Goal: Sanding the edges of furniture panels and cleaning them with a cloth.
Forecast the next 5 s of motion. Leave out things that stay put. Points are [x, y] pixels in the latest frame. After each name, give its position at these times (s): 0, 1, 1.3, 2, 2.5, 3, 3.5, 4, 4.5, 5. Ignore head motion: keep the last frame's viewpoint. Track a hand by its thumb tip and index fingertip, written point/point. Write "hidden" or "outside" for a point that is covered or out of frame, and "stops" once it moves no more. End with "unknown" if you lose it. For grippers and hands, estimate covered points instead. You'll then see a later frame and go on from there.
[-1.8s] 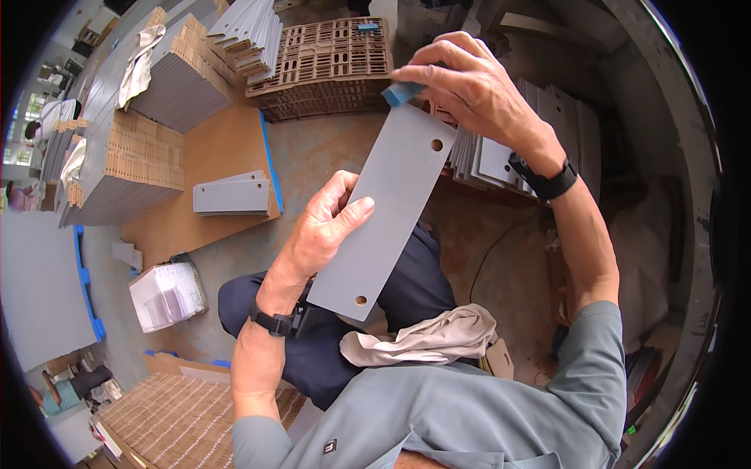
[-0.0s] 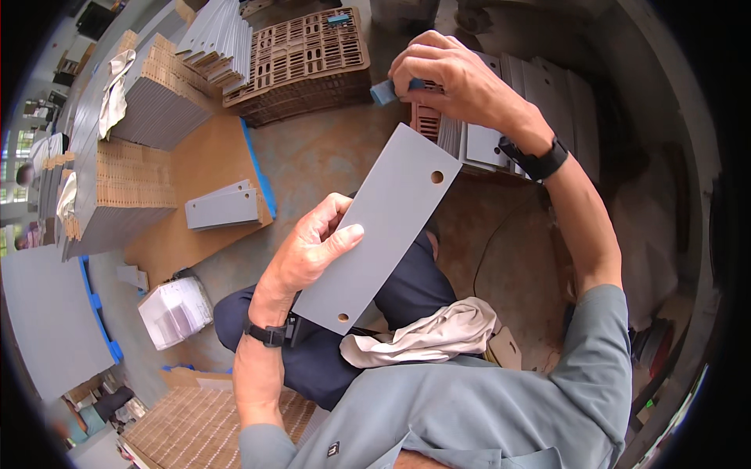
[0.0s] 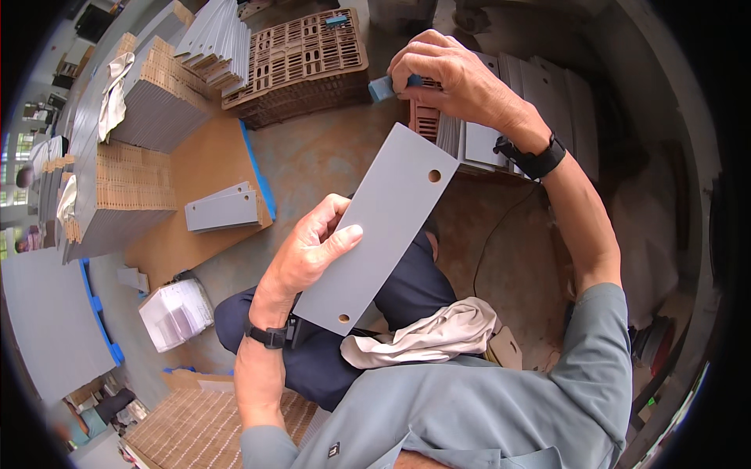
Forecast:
grey panel with two holes: [377, 229] [315, 178] [297, 177] [219, 198] [235, 210] [221, 213] stops
blue sanding block: [388, 87] [362, 249] [386, 305] [394, 182] [422, 105] [405, 99] [414, 99] [422, 110] stops
off-white cloth: [425, 335] [425, 335] [425, 335] [425, 335] [425, 335] [425, 335] [425, 335] [425, 335] [425, 335] [469, 287]
left hand: [359, 230]/[361, 219] [288, 160]/[295, 156] [270, 160]/[279, 156] [208, 200]/[211, 201] [224, 222]/[216, 227] [202, 181]/[193, 181] [277, 199]/[256, 173] [304, 189]/[284, 159] [334, 165]/[321, 138] [503, 150]/[487, 127]
right hand: [410, 96]/[410, 88] [389, 255]/[366, 233] [416, 303]/[386, 291] [446, 179]/[438, 149] [452, 118]/[452, 99] [418, 107]/[421, 96] [420, 103]/[426, 94] [418, 98]/[434, 91] [443, 285]/[439, 243] [505, 293]/[504, 267]

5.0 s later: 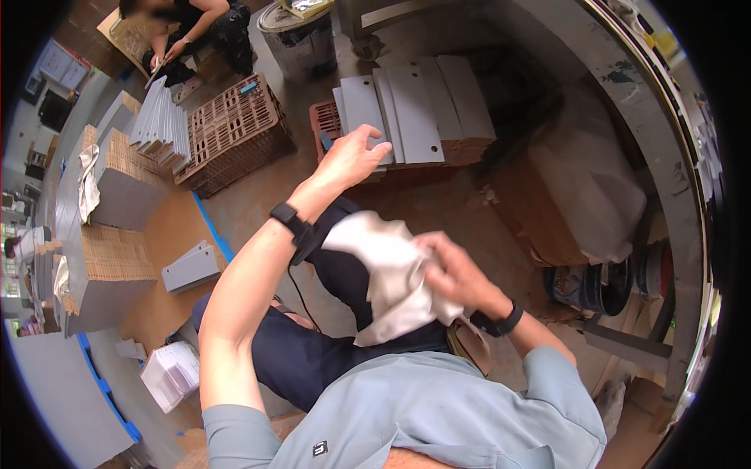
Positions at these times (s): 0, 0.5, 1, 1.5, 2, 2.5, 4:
off-white cloth: [393, 276] [417, 179] [381, 197] [239, 212] [251, 143] [222, 297] [212, 246]
grey panel with two holes: [413, 114] [405, 99] [310, 115] [237, 241] [242, 274] [197, 262] [184, 273]
left hand: [386, 148]/[372, 135] [404, 139]/[398, 136] [268, 115]/[323, 95] [207, 241]/[239, 212] [217, 273]/[259, 248] [181, 270]/[206, 241] [160, 278]/[180, 241]
right hand: [429, 270]/[418, 246] [432, 152]/[428, 157] [387, 175]/[374, 175] [269, 246]/[246, 221] [237, 130]/[239, 128] [250, 300]/[245, 297] [232, 277]/[222, 267]

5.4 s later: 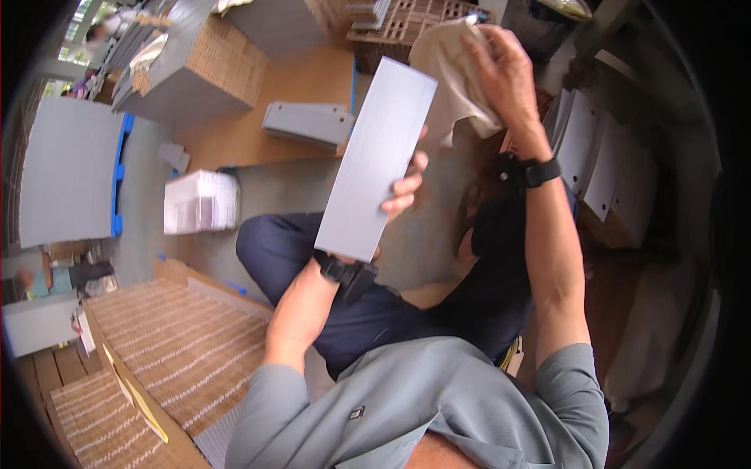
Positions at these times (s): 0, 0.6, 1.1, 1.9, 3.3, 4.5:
off-white cloth: [452, 73] [399, 94] [409, 121] [455, 230] [454, 117] [461, 114]
grey panel with two holes: [375, 159] [366, 158] [373, 171] [344, 143] [349, 157] [304, 124]
left hand: [370, 147]/[424, 137] [326, 127]/[389, 121] [341, 136]/[393, 128] [302, 120]/[361, 104] [332, 126]/[352, 141] [351, 142]/[311, 122]
right hand: [468, 42]/[476, 32] [396, 112]/[391, 94] [402, 191]/[393, 174] [429, 287]/[420, 276] [456, 78]/[465, 72] [453, 93]/[462, 85]

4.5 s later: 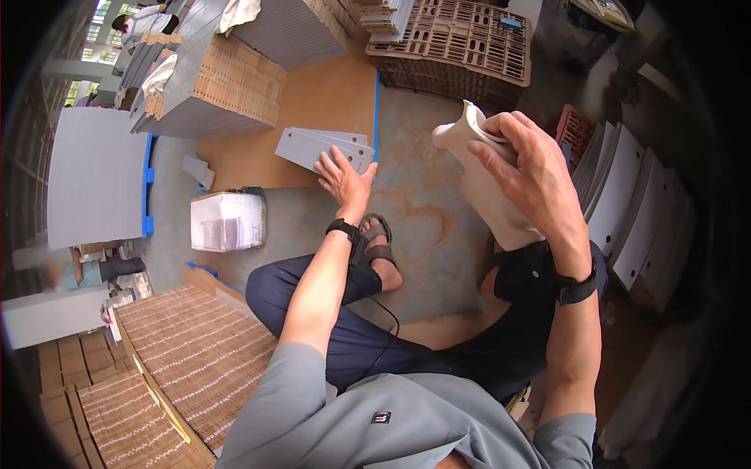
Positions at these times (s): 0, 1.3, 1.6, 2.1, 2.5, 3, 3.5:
off-white cloth: [487, 176] [474, 166] [472, 185] [482, 195] [465, 212] [457, 235] [478, 295]
left hand: [375, 167]/[331, 147] [379, 136]/[364, 144] [385, 145]/[372, 141] [323, 150]/[334, 144] outside outside [483, 238]/[488, 208]
right hand: [478, 150]/[490, 136] [465, 161]/[478, 149] [467, 164]/[478, 149] [475, 160]/[484, 142] [462, 179]/[469, 159] [441, 207]/[448, 186] [477, 249]/[489, 232]

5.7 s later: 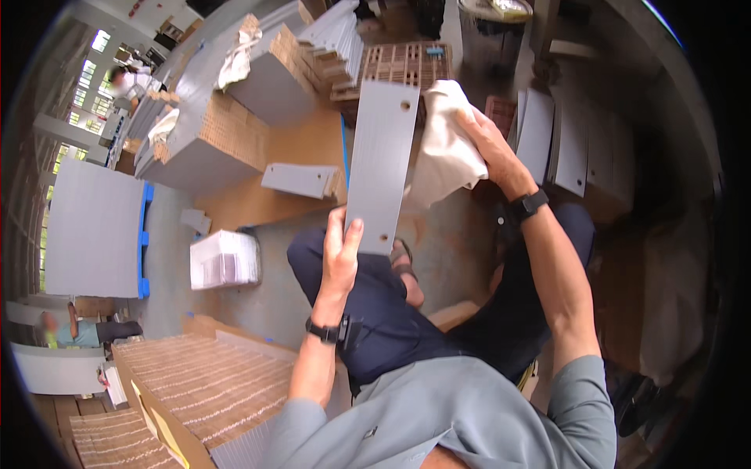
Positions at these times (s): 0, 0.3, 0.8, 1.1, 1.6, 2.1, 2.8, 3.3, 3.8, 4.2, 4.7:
off-white cloth: [448, 143] [441, 168] [440, 146] [444, 203] [408, 199] [434, 172] [417, 179] [442, 290] [449, 269] [469, 263] [437, 266]
grey panel with two holes: [381, 166] [400, 160] [399, 171] [361, 156] [364, 177] [426, 219] [397, 212] [346, 178] [292, 184] [297, 182] [289, 178]
left hand: [357, 221]/[357, 210] [380, 199]/[394, 191] [382, 167]/[391, 160] [343, 156]/[348, 147] [327, 162]/[376, 149] [392, 192]/[431, 192] [367, 192]/[410, 189] [338, 158]/[345, 167] [295, 167]/[287, 181] [286, 160]/[269, 168] [518, 161]/[493, 149]
right hand: [455, 113]/[444, 109] [419, 145]/[414, 143] [433, 142]/[431, 128] [426, 268]/[413, 250] [414, 221]/[413, 192] [413, 137]/[426, 126] [405, 192]/[411, 179] [439, 293]/[435, 283] [450, 297]/[444, 283] [429, 287]/[429, 273] [439, 277]/[440, 264]

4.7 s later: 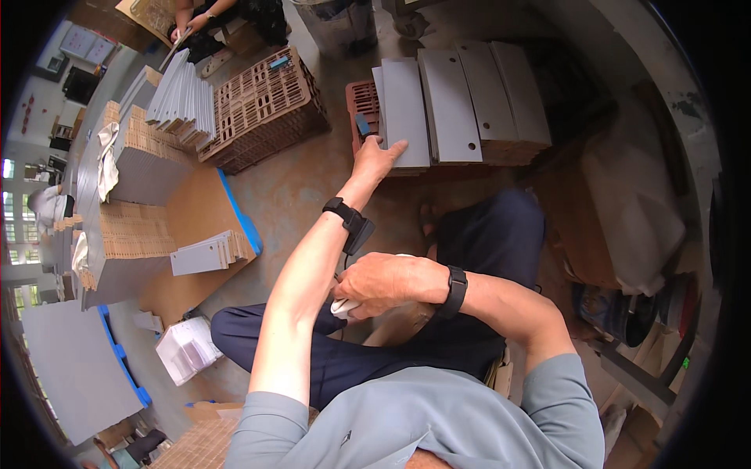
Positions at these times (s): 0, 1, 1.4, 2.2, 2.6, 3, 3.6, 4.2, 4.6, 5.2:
off-white cloth: [350, 303] [345, 169] [358, 195] [323, 306] [327, 311] [323, 253] [313, 221] [331, 346] [339, 374] [379, 383]
grey panel with two holes: [405, 113] [322, 286] [262, 273] [239, 271] [246, 276] [257, 304] [280, 319] [230, 295] [207, 308] [188, 275]
left hand: [403, 144]/[375, 139] [306, 303]/[304, 296] [275, 310]/[277, 299] [247, 269]/[261, 233] [253, 274]/[271, 244] [234, 275]/[267, 240] [248, 279]/[282, 248] [198, 272]/[225, 234] [175, 285]/[197, 240] [159, 253]/[180, 208]
right hand: [356, 314]/[354, 298] [350, 114]/[350, 111] [343, 148]/[325, 147] [302, 303]/[286, 274] [313, 308]/[299, 284] [302, 207]/[296, 191] [290, 137]/[293, 129] [326, 333]/[314, 332] [374, 373]/[357, 363] [397, 346]/[373, 318]

